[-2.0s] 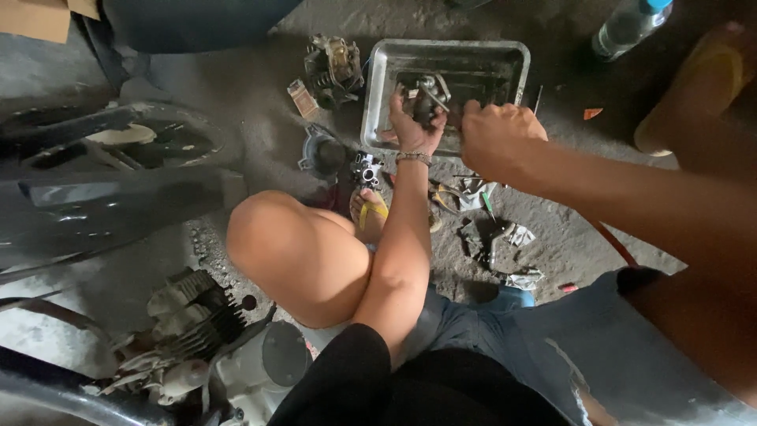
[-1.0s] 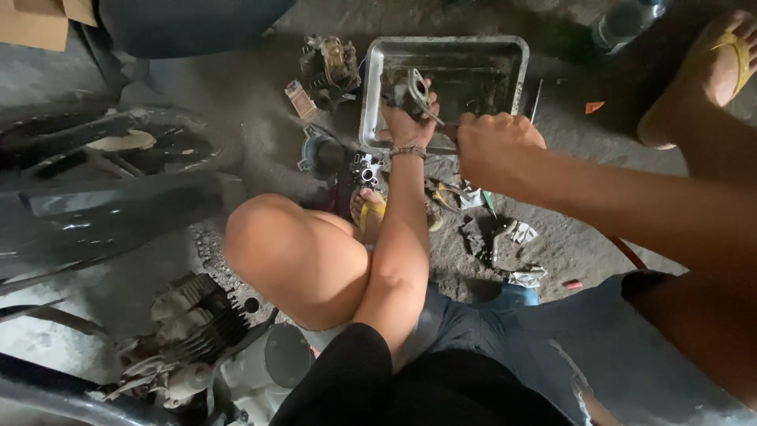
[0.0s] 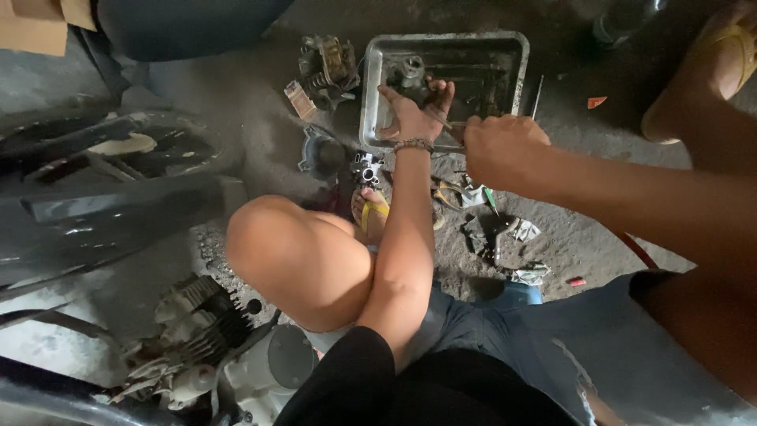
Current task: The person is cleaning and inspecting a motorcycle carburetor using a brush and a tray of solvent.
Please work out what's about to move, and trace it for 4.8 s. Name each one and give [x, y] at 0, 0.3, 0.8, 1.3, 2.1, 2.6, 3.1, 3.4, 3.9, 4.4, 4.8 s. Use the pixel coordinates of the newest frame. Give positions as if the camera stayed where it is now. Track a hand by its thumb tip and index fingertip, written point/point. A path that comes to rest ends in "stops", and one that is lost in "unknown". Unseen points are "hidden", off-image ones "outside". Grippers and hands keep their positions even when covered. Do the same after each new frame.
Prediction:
metal intake manifold with black rubber boot: [413, 78] [415, 89] [421, 84] [436, 57] [408, 63] [450, 69] [427, 127] [388, 134] [428, 134] [464, 111] [498, 106]
silver carburetor body: [367, 168] [367, 168] [367, 168] [367, 168] [367, 168] [367, 168] [367, 168] [367, 168] [367, 168] [354, 155] [258, 71]
red air blow gun with hose: [464, 133] [472, 120] [466, 124] [488, 122] [541, 220] stops
left hand: [375, 87]/[429, 84] [374, 78]/[402, 93] [398, 73]/[442, 66] [453, 73]/[457, 64] [407, 44]/[402, 61] [326, 33]/[318, 20] [383, 156]/[389, 97] [379, 145]/[382, 104] [386, 182]/[346, 143] [367, 169]/[343, 151] [274, 90]/[257, 49]
right hand: [483, 154]/[483, 145] [484, 137]/[489, 128] [485, 142]/[484, 133] [490, 139]/[511, 140] [453, 142]/[475, 29] [441, 82]/[449, 62] [417, 154]/[425, 127] [381, 141]/[395, 136] [424, 126]/[428, 127] [453, 106]/[458, 99] [479, 101]/[500, 104]

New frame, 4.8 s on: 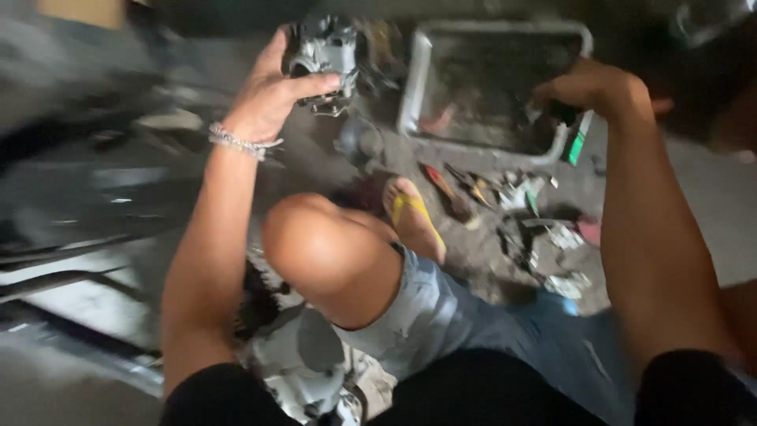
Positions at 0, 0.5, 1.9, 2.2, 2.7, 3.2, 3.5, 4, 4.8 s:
metal intake manifold with black rubber boot: [554, 109] outside outside outside outside outside outside [409, 8] [451, 20]
silver carburetor body: [323, 59] [335, 46] [364, 67] [352, 64] [342, 58] [357, 68] [353, 77] [342, 80] [364, 74]
left hand: [336, 80]/[322, 38] [318, 64]/[319, 50] [336, 99]/[340, 93] [313, 80]/[323, 108] [275, 64]/[309, 57] [302, 72]/[332, 39] [307, 70]/[322, 40] [297, 75]/[322, 47] [289, 80]/[376, 45]
right hand: [535, 102]/[555, 107] outside outside outside outside [432, 10]/outside [430, 19]/outside [421, 62]/outside [436, 58]/outside

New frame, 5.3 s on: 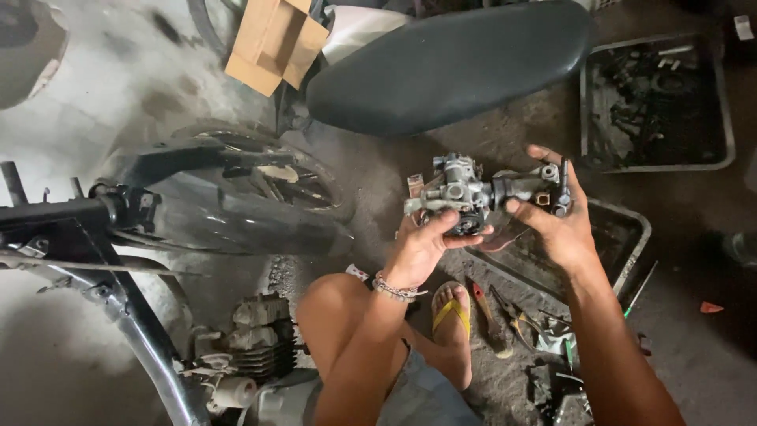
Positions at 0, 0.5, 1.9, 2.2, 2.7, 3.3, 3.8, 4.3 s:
metal intake manifold with black rubber boot: [530, 189] [531, 189] [535, 199] [530, 192] [523, 190] [511, 188] [539, 175] [522, 191]
left hand: [454, 215]/[467, 202] [385, 197]/[449, 190] [444, 257]/[449, 163] [432, 237]/[443, 172] [413, 206]/[440, 195] [452, 209]/[424, 161] [421, 184]/[450, 184] [399, 181]/[450, 184]
right hand: [505, 203]/[533, 146] [518, 195]/[540, 150] [520, 217]/[535, 152] [521, 237]/[532, 151] [508, 211]/[515, 191] [508, 190]/[504, 195] [530, 185]/[531, 173] [511, 206]/[517, 183]

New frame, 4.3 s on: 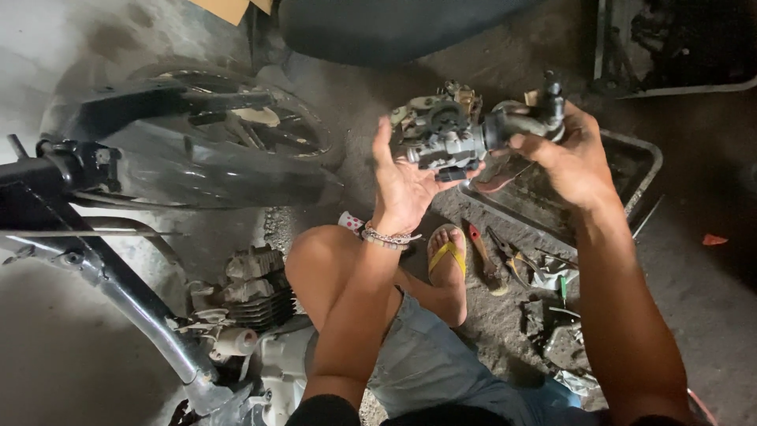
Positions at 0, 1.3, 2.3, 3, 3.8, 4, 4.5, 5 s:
metal intake manifold with black rubber boot: [524, 122] [523, 125] [516, 124] [511, 142] [513, 130] [505, 135] [472, 151] [472, 154]
silver carburetor body: [441, 140] [444, 143] [426, 121] [444, 123] [419, 146] [400, 144] [389, 144] [393, 143]
left hand: [381, 118]/[441, 119] [398, 121]/[440, 122] [431, 139]/[425, 128] [377, 142]/[419, 109] [388, 124]/[413, 121] [354, 130]/[391, 108] [351, 141]/[367, 101] [359, 143]/[361, 99]
right hand: [511, 141]/[519, 113] [510, 129]/[512, 117] [535, 110]/[497, 125] [522, 131]/[497, 140] [526, 112]/[493, 129] [494, 122]/[490, 127] [453, 165]/[467, 137] [446, 173]/[464, 139]

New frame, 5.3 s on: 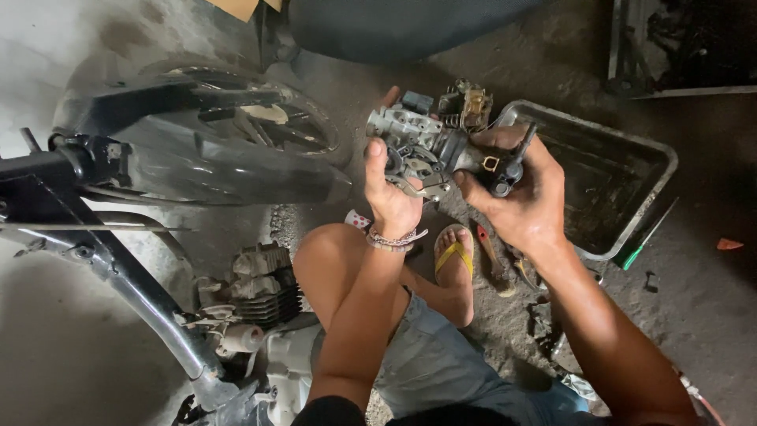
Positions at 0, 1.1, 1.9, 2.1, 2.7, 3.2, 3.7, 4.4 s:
metal intake manifold with black rubber boot: [485, 160] [490, 189] [487, 193] [479, 195] [468, 199] [477, 185] [467, 193] [478, 189]
silver carburetor body: [406, 140] [410, 154] [424, 162] [404, 168] [401, 162] [413, 156] [412, 168] [414, 163]
left hand: [378, 143]/[389, 92] [404, 176]/[400, 106] [424, 187]/[404, 171] [398, 178]/[389, 124] [387, 178]/[390, 101] [381, 157]/[410, 101] [423, 160]/[405, 111] [436, 192]/[385, 96]
right hand: [458, 174]/[478, 140] [462, 191]/[479, 153] [462, 200]/[475, 162] [451, 201]/[466, 161] [439, 217]/[471, 162] [458, 212]/[473, 151] [461, 227]/[482, 169] [465, 202]/[480, 149]

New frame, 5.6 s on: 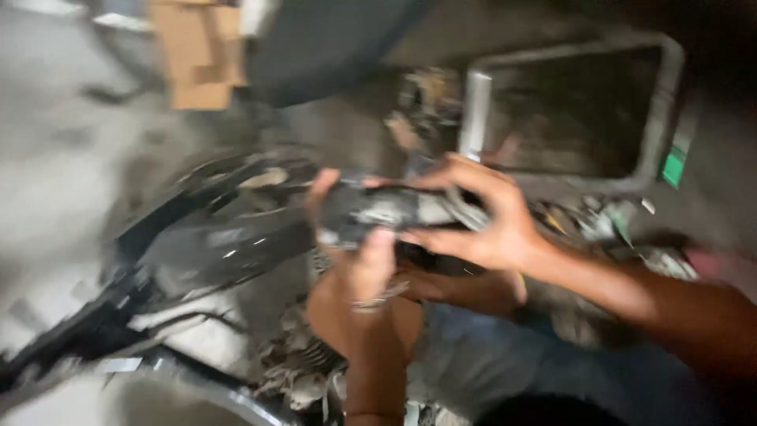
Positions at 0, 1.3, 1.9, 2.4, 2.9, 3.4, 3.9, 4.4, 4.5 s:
metal intake manifold with black rubber boot: [440, 209] [316, 162] [386, 146] [415, 152] [434, 160] [426, 155] [416, 154] [408, 152] [418, 148]
silver carburetor body: [364, 213] [293, 223] [365, 209] [395, 219] [403, 230] [391, 220] [380, 218] [377, 208] [386, 206]
metal band clamp: hidden hidden hidden hidden [450, 132] [440, 135] [427, 138] [416, 136] [426, 132]
left hand: [389, 239]/[346, 200] [264, 252]/[274, 191] [346, 223]/[357, 175] [387, 237]/[386, 164] [395, 254]/[398, 178] [372, 239]/[396, 171] [356, 230]/[387, 173] [353, 219]/[372, 164] [359, 215]/[374, 160]
right hand: [414, 235]/[420, 187] [522, 117]/[517, 91] [605, 169]/[621, 164] [544, 123]/[557, 93] [467, 155]/[443, 107] [456, 166]/[435, 122] [447, 159]/[439, 129] [431, 160]/[432, 128] [430, 153]/[435, 125]

